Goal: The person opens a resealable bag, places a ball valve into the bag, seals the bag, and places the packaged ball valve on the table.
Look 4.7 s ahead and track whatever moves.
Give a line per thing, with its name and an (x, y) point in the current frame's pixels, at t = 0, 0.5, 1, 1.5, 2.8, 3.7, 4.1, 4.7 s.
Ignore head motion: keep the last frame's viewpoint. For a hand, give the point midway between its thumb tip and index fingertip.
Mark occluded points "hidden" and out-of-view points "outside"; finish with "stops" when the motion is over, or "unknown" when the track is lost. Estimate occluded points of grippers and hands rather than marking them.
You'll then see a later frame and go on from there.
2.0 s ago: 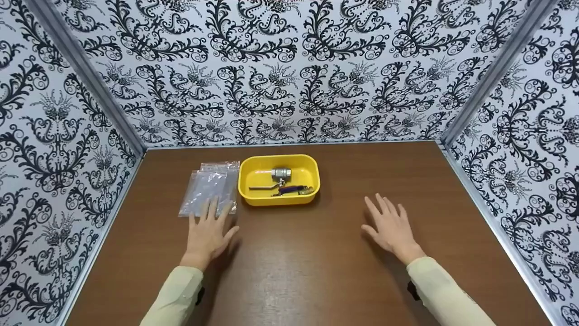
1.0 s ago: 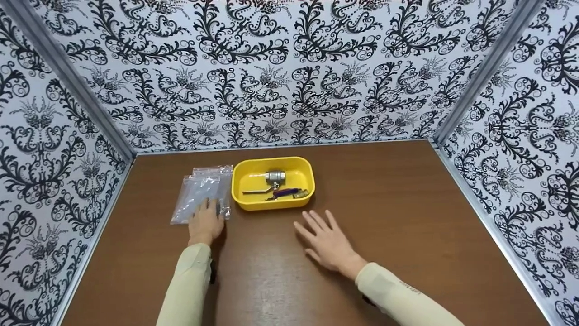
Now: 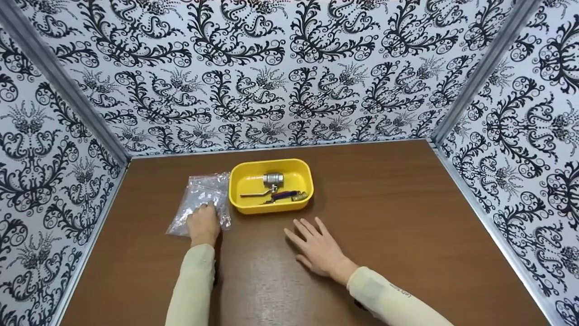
clear resealable plastic bag: (195, 210) (197, 216) (222, 218) (277, 231) (274, 230) stops
left hand: (214, 215) (209, 218) (231, 227) (277, 238) (300, 237) (298, 242) (298, 240) (298, 245)
right hand: (292, 245) (296, 246) (293, 242) (295, 233) (301, 239) (299, 243) stops

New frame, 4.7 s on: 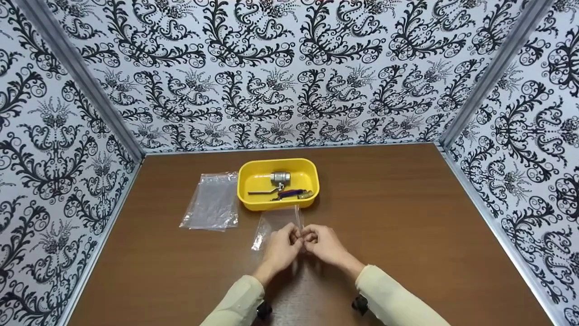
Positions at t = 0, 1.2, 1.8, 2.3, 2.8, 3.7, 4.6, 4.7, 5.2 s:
clear resealable plastic bag: (277, 227) (282, 231) (283, 231) (285, 229) (286, 229) (294, 234) (291, 237) (290, 237) (285, 237)
left hand: (302, 241) (302, 242) (305, 243) (304, 239) (300, 242) (296, 229) (289, 229) (286, 228) (283, 227)
right hand: (304, 243) (304, 246) (305, 241) (310, 229) (314, 225) (313, 230) (308, 233) (304, 231) (304, 199)

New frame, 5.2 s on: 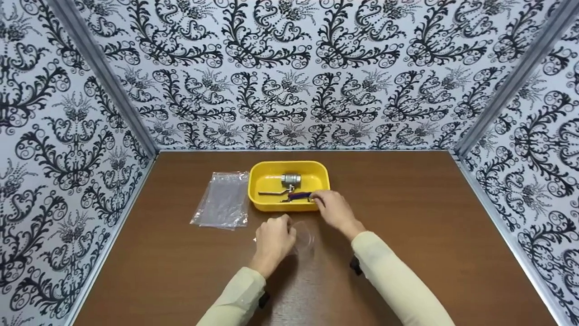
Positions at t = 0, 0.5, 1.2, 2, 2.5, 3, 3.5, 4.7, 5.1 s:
brass ball valve with red handle: (309, 197) (306, 196) (306, 196) (305, 192) (310, 188) (318, 190) (322, 204) (311, 237) (308, 236)
right hand: (314, 202) (312, 202) (314, 205) (309, 202) (312, 196) (321, 197) (327, 209) (315, 237) (309, 234)

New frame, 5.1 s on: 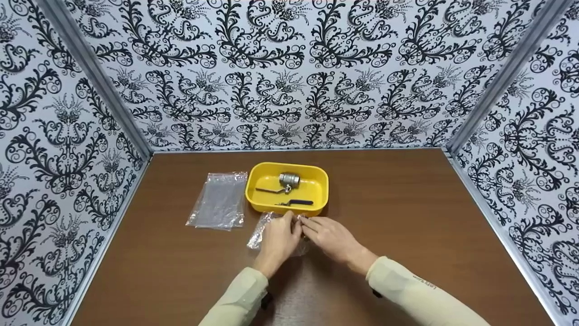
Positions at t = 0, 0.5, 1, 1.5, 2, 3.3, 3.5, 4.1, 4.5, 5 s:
clear resealable plastic bag: (280, 236) (285, 239) (288, 240) (293, 236) (300, 235) (323, 246) (321, 244) (306, 238) stops
brass ball valve with red handle: (305, 235) (305, 235) hidden hidden hidden (314, 251) (312, 250) (305, 245) stops
right hand: (306, 232) (306, 232) (306, 241) (304, 240) (302, 236) (332, 224) (335, 223) (317, 220) (306, 227) (306, 228)

